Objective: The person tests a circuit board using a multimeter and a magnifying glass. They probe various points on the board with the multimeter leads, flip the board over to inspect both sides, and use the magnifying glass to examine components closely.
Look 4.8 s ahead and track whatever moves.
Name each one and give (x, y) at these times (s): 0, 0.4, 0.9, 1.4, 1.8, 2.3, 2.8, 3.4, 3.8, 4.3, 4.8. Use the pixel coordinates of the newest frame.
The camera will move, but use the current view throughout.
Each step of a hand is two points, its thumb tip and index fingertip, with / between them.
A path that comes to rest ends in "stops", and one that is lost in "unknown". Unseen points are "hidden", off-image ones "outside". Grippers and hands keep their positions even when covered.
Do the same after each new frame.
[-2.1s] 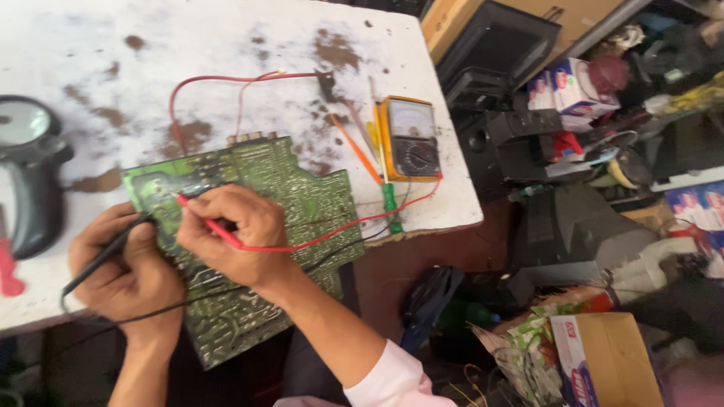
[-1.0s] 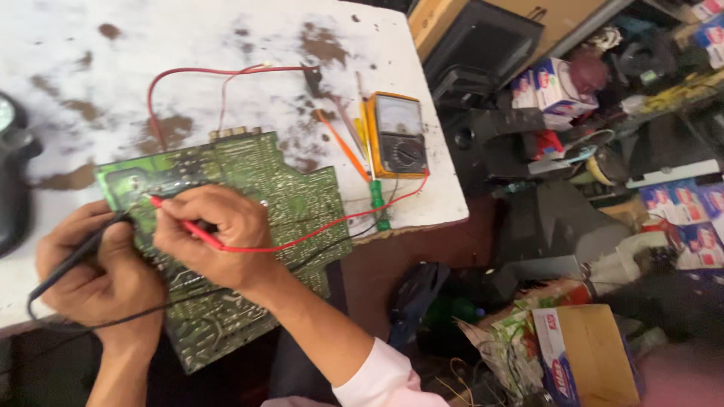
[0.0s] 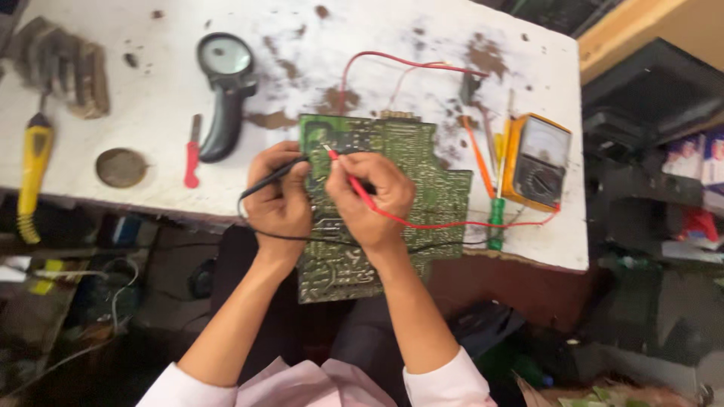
large circuit board: (378, 206) (378, 206) (378, 206) (378, 206) (378, 206) (378, 206) (378, 206) (382, 217) (378, 222) (369, 213) (378, 217)
red multimeter probe: (353, 181) (350, 182) (343, 184) (340, 186) (564, 284) (504, 348) (487, 322) hidden hidden hidden hidden
black multimeter probe: (274, 176) (274, 174) (262, 178) (255, 181) (274, 190) (464, 334) hidden hidden hidden hidden hidden
small wired circuit board with white socket: hidden hidden hidden hidden hidden hidden hidden hidden hidden (244, 246) (237, 265)
left hand: (300, 164)/(297, 161) (299, 158)/(296, 157) (294, 162)/(286, 160) (288, 167)/(281, 167) (302, 166)/(295, 161) (430, 332)/(433, 314) (344, 333)/(335, 340) (321, 298)/(295, 251) (313, 287)/(297, 238) (408, 299)/(391, 223) (478, 298)/(482, 265)
right hand: (335, 164)/(342, 166) (332, 164)/(341, 168) (323, 174)/(335, 168) (321, 173)/(330, 168) (635, 312)/(594, 326) (475, 352)/(467, 324) (468, 329)/(471, 314) (449, 268)/(461, 238) (430, 247)/(452, 219) (369, 241)/(341, 225) (495, 242)/(456, 226)

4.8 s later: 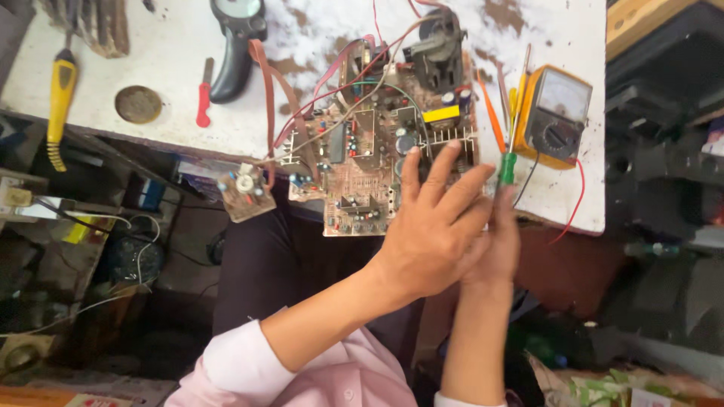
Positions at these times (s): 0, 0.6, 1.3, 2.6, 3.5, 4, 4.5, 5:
large circuit board: (382, 141) (373, 154) (369, 162) (366, 162) (366, 162) (367, 162) (367, 155) (376, 165)
small wired circuit board with white socket: (246, 192) (252, 127) (252, 127) (252, 127) (252, 127) (252, 127) (252, 127) (258, 117)
left hand: (483, 235)/(489, 198) (445, 250)/(450, 228) (249, 221)/(238, 207) (331, 240)/(334, 218) (333, 228)/(342, 230) (332, 225)/(344, 232) (291, 213)/(283, 199) (263, 168)/(262, 122)
right hand: (508, 193)/(467, 177) (462, 208)/(452, 205) (460, 235)/(447, 234) (438, 241)/(436, 222) (440, 242)/(439, 222) (441, 244)/(441, 223) (442, 245)/(442, 226) (441, 248)/(444, 228)

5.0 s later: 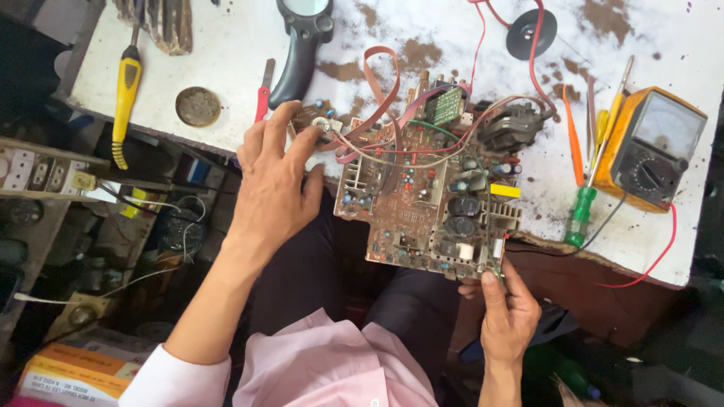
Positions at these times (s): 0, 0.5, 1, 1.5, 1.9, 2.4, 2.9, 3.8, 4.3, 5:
red multimeter probe: hidden hidden hidden hidden hidden hidden hidden (613, 382) outside (595, 206)
black multimeter probe: hidden hidden hidden hidden hidden hidden hidden (602, 381) outside (467, 104)
small wired circuit board with white socket: (313, 124) (305, 111) (352, 60) (392, 16) outside stops
left hand: (311, 174)/(315, 126) (301, 140)/(304, 104) outside unknown
right hand: (489, 274)/(493, 251) (487, 276)/(489, 255) (486, 275)/(487, 251) (483, 276)/(483, 252) (495, 286)/(489, 262) (545, 270)/(598, 294) (524, 260)/(524, 258) (607, 375)/(609, 370) outside (569, 186)/(578, 166)

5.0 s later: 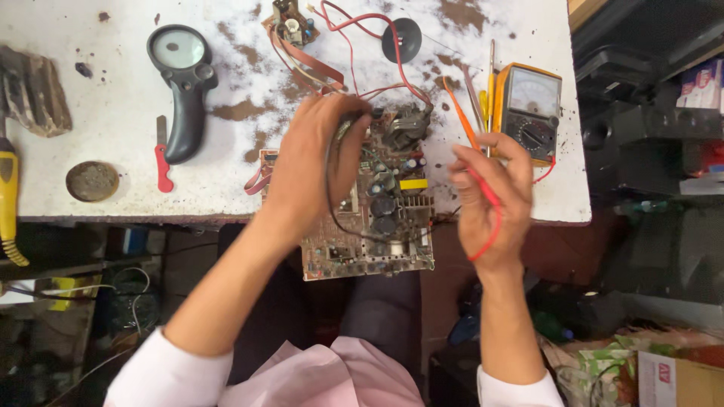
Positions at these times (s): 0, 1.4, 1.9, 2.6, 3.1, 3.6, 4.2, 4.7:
red multimeter probe: (480, 181) (396, 159) (387, 159) (384, 157) (384, 158) (387, 151) stops
black multimeter probe: (348, 122) (372, 113) (368, 112) (367, 110) (367, 108) (369, 108) stops
left hand: (361, 128)/(363, 114) (364, 112)/(376, 112) (357, 116)/(371, 110) (364, 119)/(372, 107) (355, 115)/(371, 107) (368, 115)/(380, 108) (363, 122)/(381, 109) (371, 119)/(385, 108)
right hand: (455, 169)/(457, 151) (387, 148)/(392, 148) (378, 149)/(390, 160) (377, 146)/(384, 152) (376, 149)/(384, 156) (379, 145)/(384, 141) stops

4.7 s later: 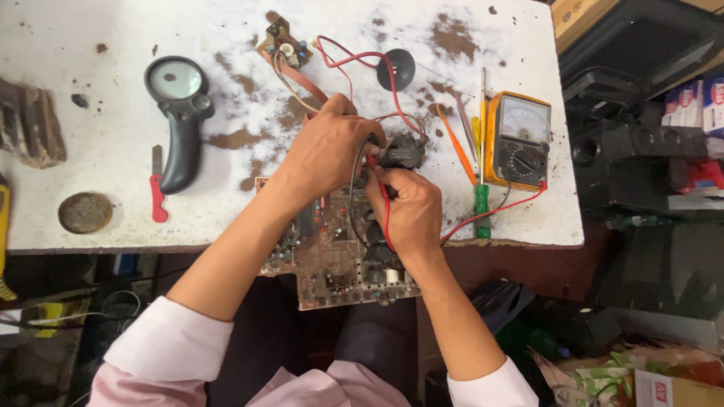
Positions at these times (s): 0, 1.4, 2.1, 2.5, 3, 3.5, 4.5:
red multimeter probe: (379, 183) (394, 165) (376, 182) (377, 180) (377, 180) (375, 184) (432, 186)
black multimeter probe: (368, 140) (370, 132) (363, 133) (366, 136) (365, 136) (361, 136) (360, 127)
left hand: (366, 152)/(378, 141) (387, 136)/(391, 123) (370, 145)/(374, 134) (366, 147)/(374, 139) (364, 147)/(375, 140) (359, 147)/(374, 138) (362, 142)/(371, 129)
right hand: (370, 175)/(374, 176) (382, 165)/(389, 166) (370, 175)/(376, 179) (367, 172)/(374, 175) (368, 172)/(372, 175) (367, 178)/(374, 184) (430, 180)/(436, 177)

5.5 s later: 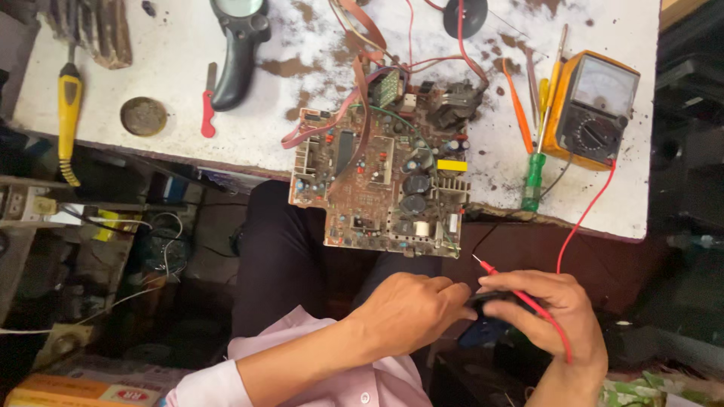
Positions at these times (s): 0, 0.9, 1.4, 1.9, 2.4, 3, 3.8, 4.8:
red multimeter probe: (520, 295) (601, 326) (582, 318) (516, 306) (490, 296) (482, 297) (478, 296) hidden
black multimeter probe: (489, 297) (585, 315) (563, 302) (498, 277) (465, 283) (457, 282) (455, 285) hidden
left hand: (470, 321)/(451, 305) (359, 256)/(355, 245) (359, 251)/(356, 243) (351, 247)/(346, 238) (341, 252)/(339, 243) (347, 260)/(344, 250) (350, 264)/(347, 255) (345, 268)/(341, 260)
right hand: (490, 312)/(487, 282) (600, 303)/(610, 299) (581, 292)/(584, 290) (528, 283)/(517, 269) (478, 277)/(477, 277) (467, 278)/(465, 282) (462, 278)/(460, 281) (461, 278)/(463, 275)

